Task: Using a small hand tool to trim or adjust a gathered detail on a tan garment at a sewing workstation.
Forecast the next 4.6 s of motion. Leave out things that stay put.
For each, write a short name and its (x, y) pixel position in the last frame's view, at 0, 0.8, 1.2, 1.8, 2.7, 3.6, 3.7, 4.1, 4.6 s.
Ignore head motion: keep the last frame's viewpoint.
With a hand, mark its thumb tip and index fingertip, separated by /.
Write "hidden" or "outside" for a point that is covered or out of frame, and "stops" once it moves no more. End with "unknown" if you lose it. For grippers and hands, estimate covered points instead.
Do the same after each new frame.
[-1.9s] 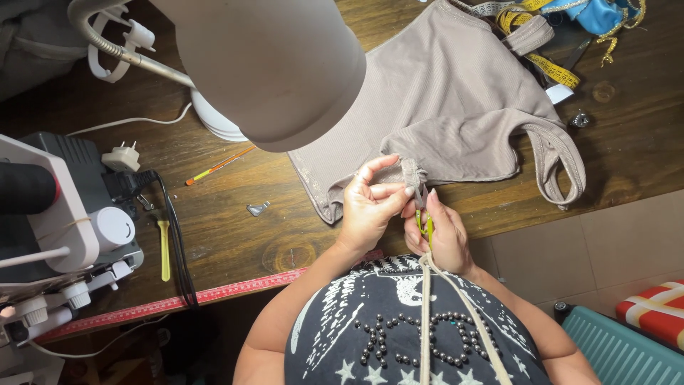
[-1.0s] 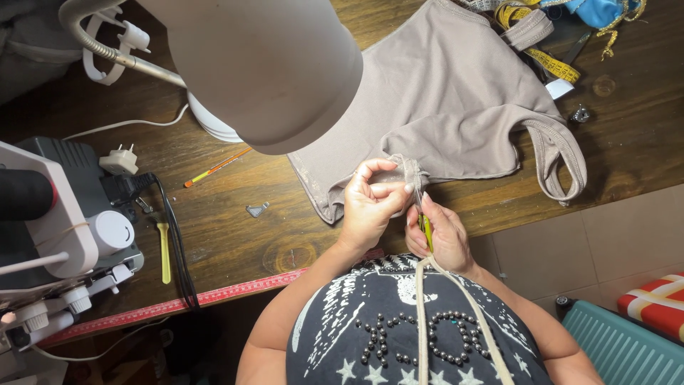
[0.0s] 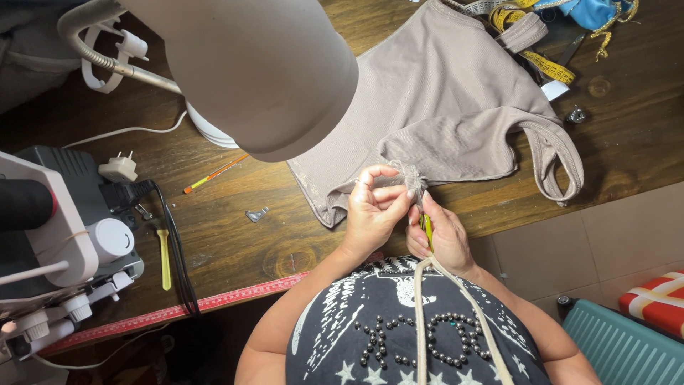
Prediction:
yellow-handled thread snips: (425, 221) (427, 225) (426, 223) (428, 226) (425, 228) (428, 228) (427, 227) (428, 228) (447, 237)
left hand: (414, 194)/(398, 173) (416, 201)/(399, 165) (417, 196)/(402, 164) (417, 205)/(405, 179) (418, 201)/(417, 193) stops
right hand: (430, 194)/(408, 219) (430, 198)/(410, 224) (430, 198)/(408, 221) (431, 199)/(413, 226) (428, 205)/(411, 232) (433, 204)/(414, 231) (433, 203)/(413, 230) (431, 203)/(416, 231) (452, 209)/(431, 226)

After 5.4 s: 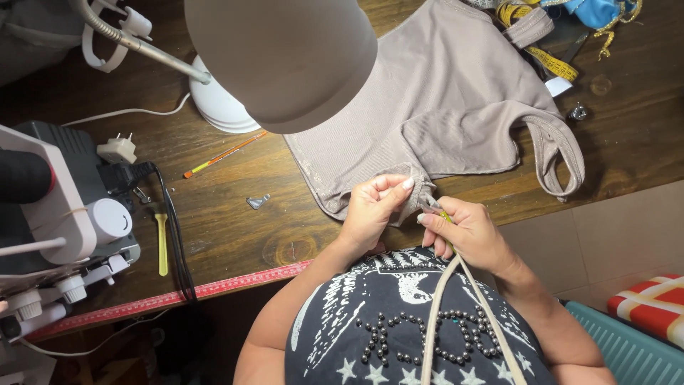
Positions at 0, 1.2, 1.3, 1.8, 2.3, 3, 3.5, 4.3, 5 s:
yellow-handled thread snips: (442, 214) (443, 224) (444, 224) (441, 227) (441, 220) (434, 251) hidden hidden hidden
left hand: (407, 185)/(411, 181) (423, 203)/(425, 203) (423, 203)/(426, 202) (421, 204)/(423, 204) (423, 207)/(421, 211) (391, 198)/(389, 185) (381, 199)/(384, 194) (382, 198)/(388, 195) (388, 202)/(391, 210)
right hand: (421, 215)/(426, 237) (437, 211)/(436, 221) (440, 210)/(439, 220) (435, 213)/(433, 223) (438, 215)/(436, 228) (405, 195)/(400, 195) (391, 194)/(388, 194) (398, 187)/(402, 200) (398, 194)/(397, 202)

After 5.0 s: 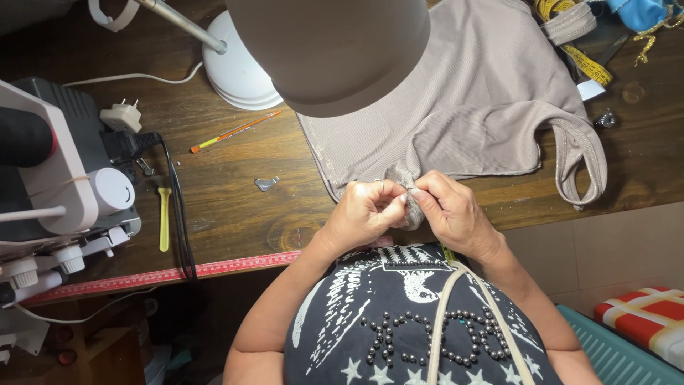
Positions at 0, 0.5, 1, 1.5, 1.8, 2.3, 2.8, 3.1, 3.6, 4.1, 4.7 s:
yellow-handled thread snips: hidden (445, 246) (483, 225) (459, 210) (450, 205) (457, 205) (457, 202) (458, 205) (459, 199) stops
left hand: (404, 198)/(406, 206) (410, 193)/(413, 194) (422, 201)/(412, 192) (416, 200)/(406, 182) (412, 195)/(405, 176) (426, 204)/(407, 163) (428, 210)/(405, 172) (429, 203)/(429, 194) (420, 188)/(429, 183) (420, 188)/(428, 183) (428, 193)/(435, 187)
right hand: (415, 190)/(412, 198) (437, 188)/(431, 198) (468, 238)/(468, 217) (448, 207)/(453, 231) (446, 207)/(452, 225) (443, 204)/(451, 229) (444, 202)/(457, 230) (447, 207)/(459, 232) (455, 205)/(454, 208) (455, 204)/(454, 209) (444, 197)/(452, 225)

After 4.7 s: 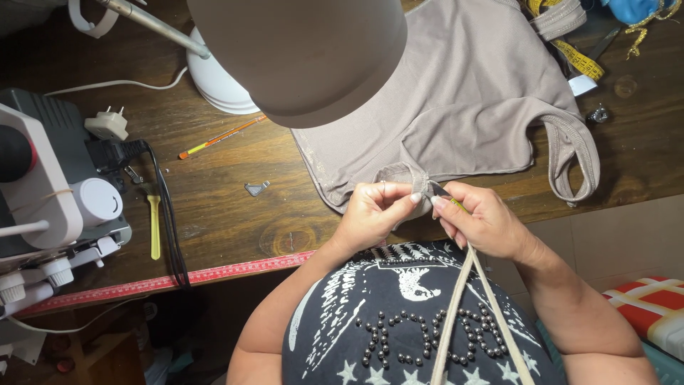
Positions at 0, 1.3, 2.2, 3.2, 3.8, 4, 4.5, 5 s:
yellow-handled thread snips: (448, 198) (444, 196) (437, 194) (445, 215) (441, 210) (441, 209) (441, 212) (463, 208)
left hand: (420, 195)/(427, 189) (417, 197)/(426, 195) (426, 204)/(422, 206) (410, 196)/(405, 225) (406, 194)/(398, 222) (404, 191)/(398, 219) (412, 188)/(413, 200) (403, 181)/(392, 173)
right hand: (435, 199)/(444, 227) (442, 202)/(456, 215) (435, 196)/(440, 227) (411, 200)/(413, 202) (415, 199)/(419, 203) (415, 199)/(421, 203) (417, 199)/(421, 202) (446, 211)/(442, 206)

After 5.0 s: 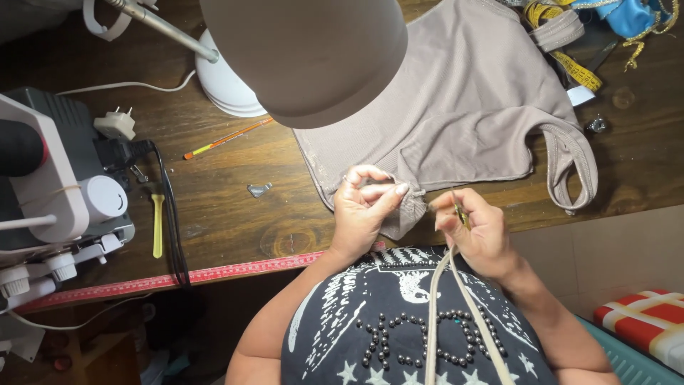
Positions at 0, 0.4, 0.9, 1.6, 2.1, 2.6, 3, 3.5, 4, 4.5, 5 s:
yellow-handled thread snips: (461, 213) (444, 210) (437, 209) (431, 216) (434, 216) stops
left hand: (402, 186)/(391, 178) (411, 202)/(404, 174) (412, 203)/(400, 166) (417, 194)/(406, 161) (423, 195)/(408, 160) (421, 198)/(406, 161) (422, 199)/(405, 156) (416, 190)/(400, 161) (420, 193)/(404, 162) (420, 197)/(403, 158) (421, 195)/(402, 154)
right hand: (444, 216)/(440, 211) (429, 210)/(434, 194) (441, 210)/(436, 208) (441, 201)/(415, 208) (445, 199)/(419, 205) (446, 200)/(419, 206) (442, 198)/(416, 204) (445, 198)/(417, 206) stops

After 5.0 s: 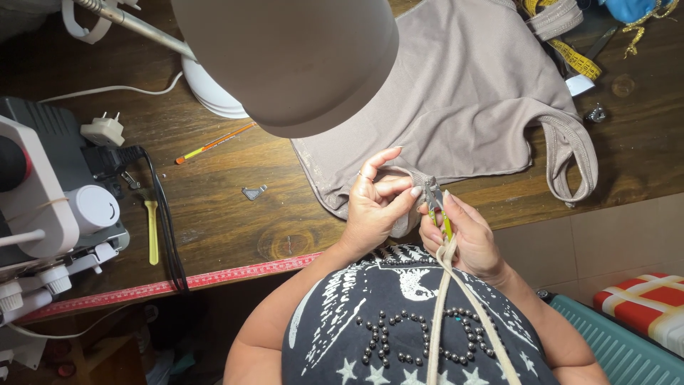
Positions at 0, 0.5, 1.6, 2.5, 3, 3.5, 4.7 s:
yellow-handled thread snips: (438, 215) (440, 215) (450, 186) (444, 201) (440, 196) (442, 199) (445, 226)
left hand: (419, 193)/(399, 151) (416, 191)/(399, 151) (411, 181)/(392, 144) (405, 181)/(408, 175) (413, 185)/(413, 177) (414, 190)/(410, 191) (415, 182)/(420, 190)
right hand: (448, 195)/(418, 206) (449, 197)/(421, 208) (429, 186)/(426, 188) (423, 188)/(425, 187) (424, 186)/(421, 199) (421, 190)/(423, 206) (450, 200)/(426, 228)

